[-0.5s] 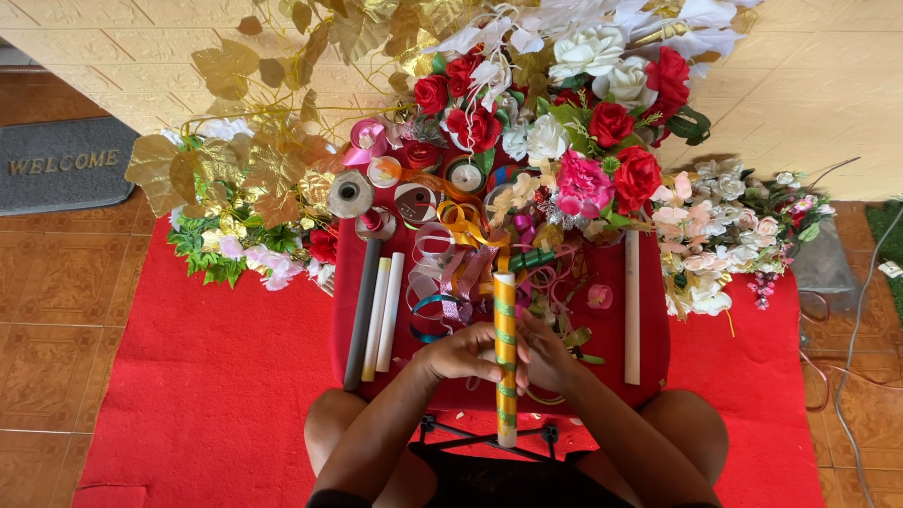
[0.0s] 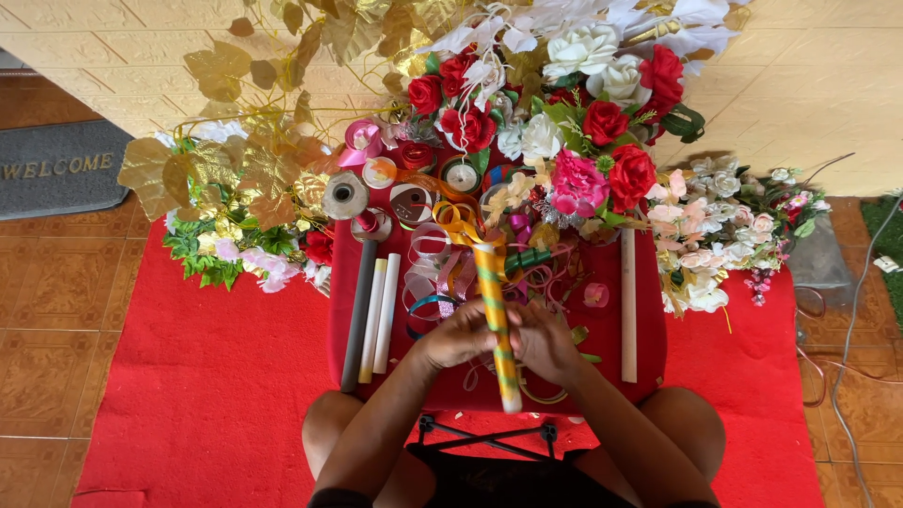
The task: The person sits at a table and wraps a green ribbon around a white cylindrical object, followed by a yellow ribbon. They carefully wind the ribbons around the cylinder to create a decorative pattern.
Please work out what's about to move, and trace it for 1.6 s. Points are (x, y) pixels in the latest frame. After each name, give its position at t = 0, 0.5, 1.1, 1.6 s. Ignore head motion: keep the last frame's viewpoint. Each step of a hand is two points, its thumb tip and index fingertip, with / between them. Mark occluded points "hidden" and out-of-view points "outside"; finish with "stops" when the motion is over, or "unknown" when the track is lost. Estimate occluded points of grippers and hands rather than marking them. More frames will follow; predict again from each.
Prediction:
white cylinder wrapped in yellow and green ribbon: (498, 327) (458, 275) stops
left hand: (500, 344)/(517, 324) (476, 275)/(468, 265) (482, 282)/(468, 257) (484, 286)/(467, 258)
right hand: (533, 296)/(519, 321) (523, 307)/(507, 288) (511, 320)/(516, 281) (511, 320)/(518, 282)

